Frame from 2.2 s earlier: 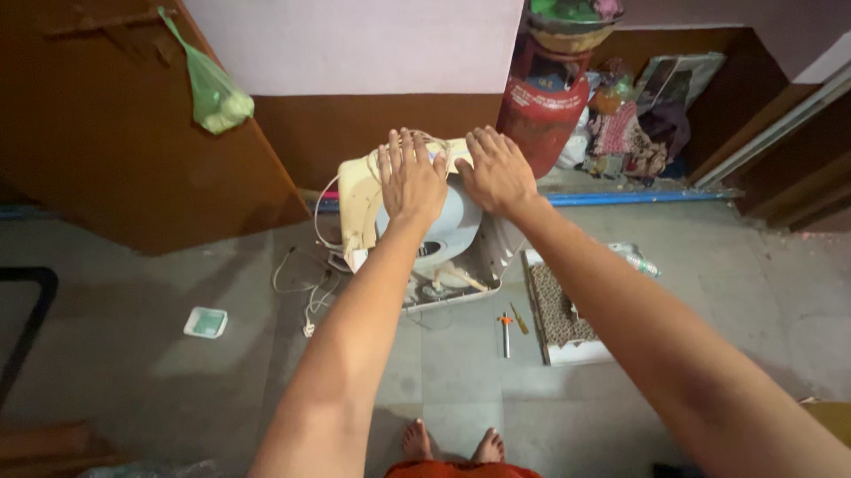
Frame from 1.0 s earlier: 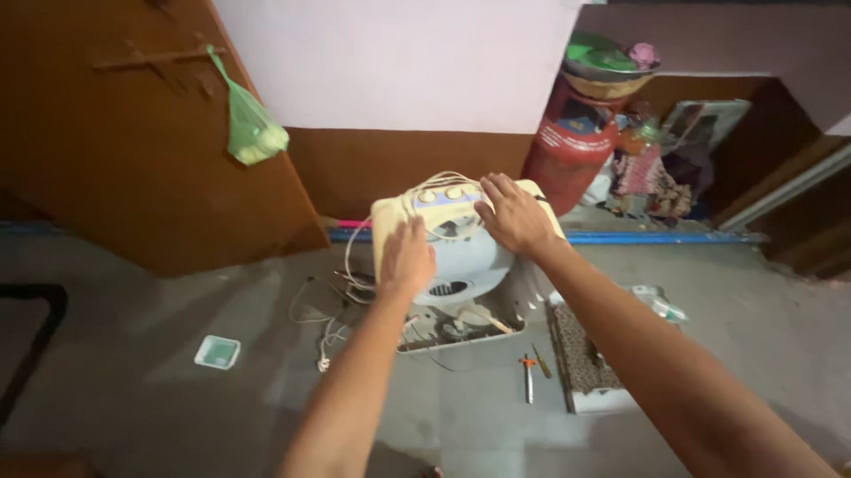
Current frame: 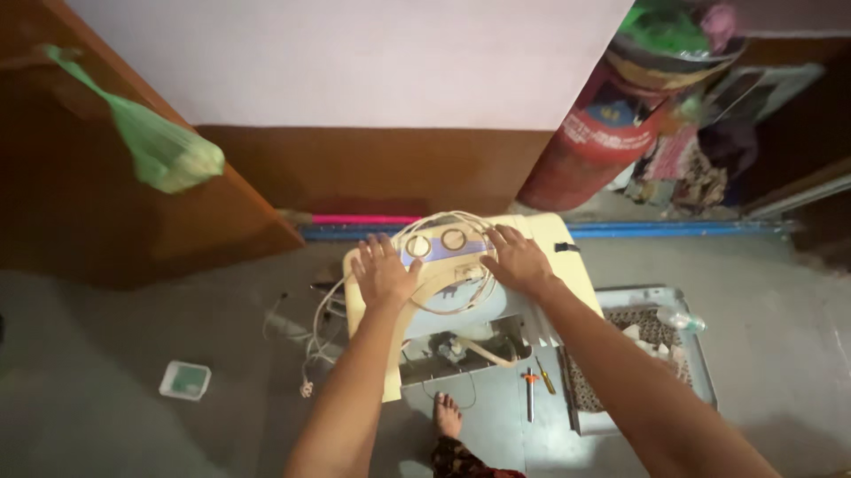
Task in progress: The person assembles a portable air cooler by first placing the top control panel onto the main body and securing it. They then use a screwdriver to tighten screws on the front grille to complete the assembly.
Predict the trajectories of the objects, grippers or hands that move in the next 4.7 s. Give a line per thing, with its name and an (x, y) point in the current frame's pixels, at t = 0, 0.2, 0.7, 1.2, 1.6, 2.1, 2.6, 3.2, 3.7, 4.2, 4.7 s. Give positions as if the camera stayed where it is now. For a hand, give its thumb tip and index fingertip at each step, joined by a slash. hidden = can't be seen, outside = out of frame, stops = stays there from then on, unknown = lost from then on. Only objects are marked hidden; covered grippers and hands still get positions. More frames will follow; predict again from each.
white power cord with plug: (449, 255) (443, 256) (446, 254) (413, 243) (378, 303) (416, 221) (576, 312) (648, 336) (648, 264) (715, 417) (738, 347)
left hand: (419, 261)/(381, 234) (406, 265)/(375, 242) (398, 257)/(384, 246) (352, 236)/(356, 234) (374, 252)/(382, 237) (330, 203)/(322, 208) (458, 246)/(473, 240) (508, 326)/(501, 319) (311, 239)/(294, 239) (603, 304)/(605, 281) (606, 239)/(594, 227)
right hand: (484, 260)/(491, 229) (478, 255)/(486, 228) (491, 242)/(507, 209) (443, 217)/(447, 216) (380, 261)/(399, 252) (710, 88)/(703, 116) (789, 234)/(771, 246) outside outside outside outside

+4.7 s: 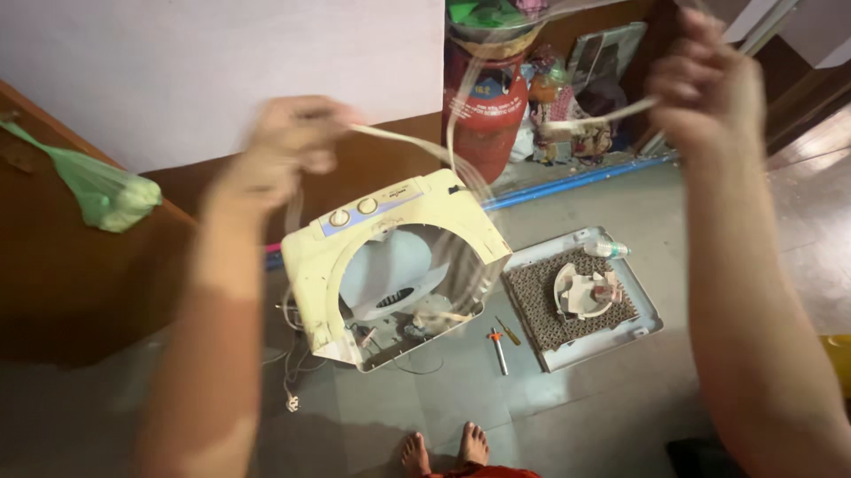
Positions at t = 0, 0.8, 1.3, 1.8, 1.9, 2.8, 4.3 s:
white power cord with plug: (445, 166) (494, 211) (549, 252) (458, 200) (450, 215) (371, 125) (304, 152)
left hand: (343, 119)/(351, 122) (407, 147)/(412, 122) (579, 220)/(588, 217) (349, 114)/(371, 129) (346, 119)/(371, 132) (284, 137)/(323, 140) (338, 133)/(301, 76)
right hand: (710, 32)/(695, 20) (758, 5)/outside (634, 41)/(632, 29) (477, 165)/(475, 173) (459, 176)/(473, 165) (434, 142)/(431, 143) (413, 238)/(401, 218)

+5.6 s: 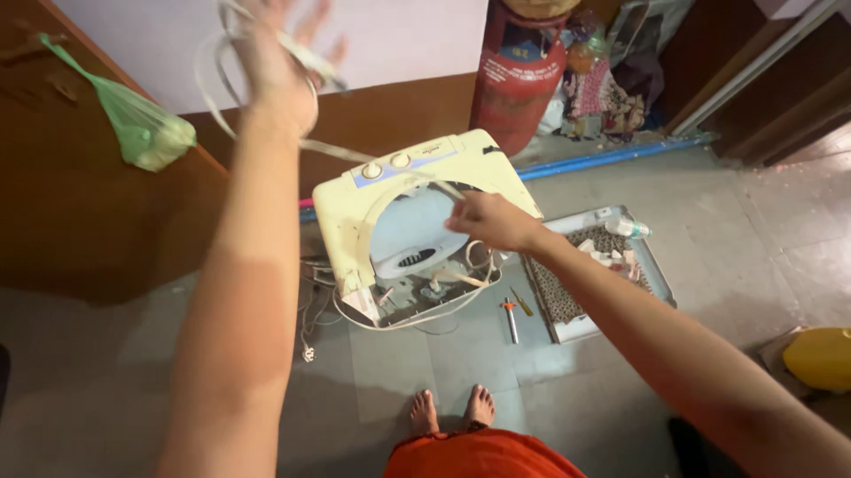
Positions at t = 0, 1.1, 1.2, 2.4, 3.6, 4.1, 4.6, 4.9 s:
white power cord with plug: (273, 86) (344, 105) (325, 129) (442, 91) (432, 213) (417, 231) (409, 249) (425, 253)
left hand: (277, 12)/(295, 3) (338, 28)/(338, 23) (361, 89)/(330, 52) (394, 1)/(382, 31) (336, 230)/(363, 222) (349, 277)/(378, 268) (309, 175)/(385, 206) (388, 234)/(402, 240)
right hand: (446, 216)/(458, 216) (429, 205)/(417, 206) (433, 224)/(420, 226) (497, 33)/(424, 41) (451, 168)/(460, 176) (425, 195)/(411, 184) (404, 218)/(393, 218) (404, 231)/(391, 233)

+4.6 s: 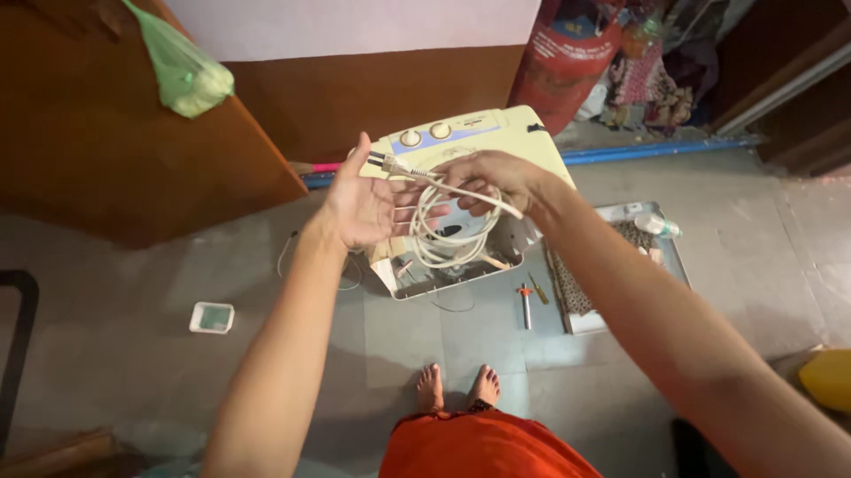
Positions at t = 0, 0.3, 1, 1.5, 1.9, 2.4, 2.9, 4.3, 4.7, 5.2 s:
cream air cooler body with knobs: (452, 193) (452, 193) (452, 193) (452, 193) (452, 193) (450, 178) (458, 160) (472, 191) (463, 196) (470, 221)
white power cord with plug: (452, 219) (469, 225) (406, 206) (400, 185) (396, 199) (431, 217) (426, 218) (423, 218) (417, 231) (440, 262)
left hand: (359, 133)/(432, 173) (434, 202)/(445, 209) (377, 179)/(367, 180) (391, 188)/(356, 168) (390, 191)/(392, 194) (407, 205)/(385, 179) (413, 210)/(358, 188) (397, 191)/(390, 181) (396, 200)/(387, 191) (415, 255)/(399, 240)
right hand: (450, 187)/(437, 186) (449, 200)/(435, 201) (389, 189)/(375, 166) (402, 163)/(414, 156) (396, 155)/(407, 165) (531, 178)/(560, 145) (549, 194)/(570, 147) (448, 192)/(444, 205) (423, 195)/(428, 206) (453, 267)/(446, 258)

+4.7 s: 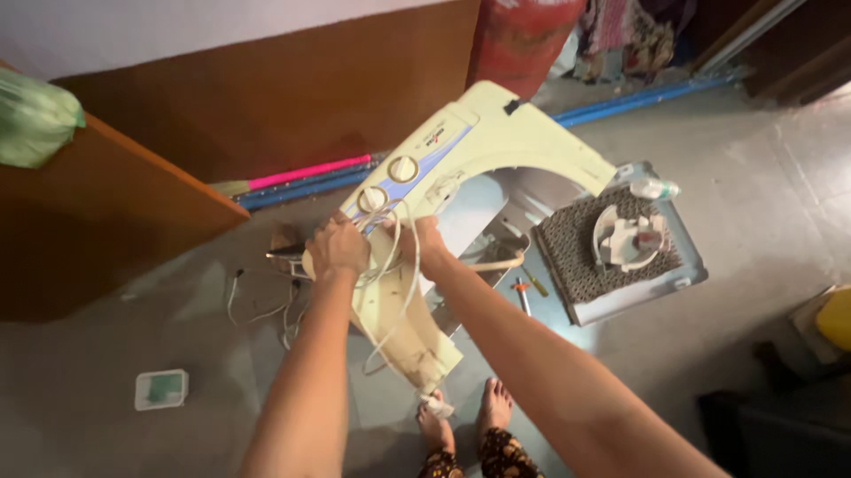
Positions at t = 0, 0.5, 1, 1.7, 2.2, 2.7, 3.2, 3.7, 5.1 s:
cream air cooler body with knobs: (439, 219) (451, 249) (458, 273) (467, 265) (473, 258) (465, 249) (456, 255) (451, 265) (450, 244)
white power cord with plug: (386, 266) (422, 308) (451, 268) (471, 263) (478, 260) (479, 251) (485, 258) (490, 260) (466, 193)
left hand: (352, 231)/(337, 220) (389, 306)/(364, 287) (439, 233)/(440, 204) (462, 230)/(449, 193) (454, 254)/(412, 192) (453, 234)/(391, 190) (477, 246)/(469, 167) (462, 208)/(486, 163) (448, 216)/(434, 205)
right hand: (386, 222)/(395, 233) (438, 301)/(427, 290) (469, 235)/(461, 232) (482, 251)/(482, 220) (504, 243)/(498, 241) (520, 268)/(558, 245) (405, 339)/(483, 300) (420, 309)/(456, 300) (486, 269)/(507, 213)

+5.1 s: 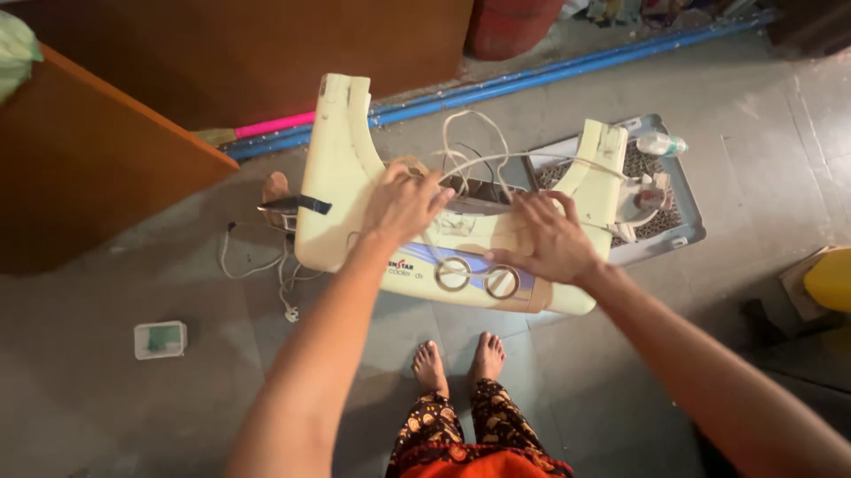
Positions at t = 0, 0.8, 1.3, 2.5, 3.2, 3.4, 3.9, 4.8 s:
cream air cooler body with knobs: (452, 228) (444, 244) (446, 226) (453, 161) (451, 172) (453, 167) (449, 176) (458, 172)
white power cord with plug: (472, 166) (465, 174) (514, 63) stops
left hand: (450, 194)/(435, 179) (424, 206)/(407, 225) (414, 241)/(403, 215) (399, 184)/(352, 140) (408, 172)/(397, 136) (405, 168)/(400, 134) (407, 176)/(398, 139) (453, 163)/(456, 128)
right hand: (490, 256)/(516, 192) (477, 258)/(511, 217) (480, 208)/(493, 184) (601, 143)/(632, 122) (465, 189)/(469, 181) (474, 181)/(482, 173) (488, 208)/(479, 198) (488, 204)/(492, 194)

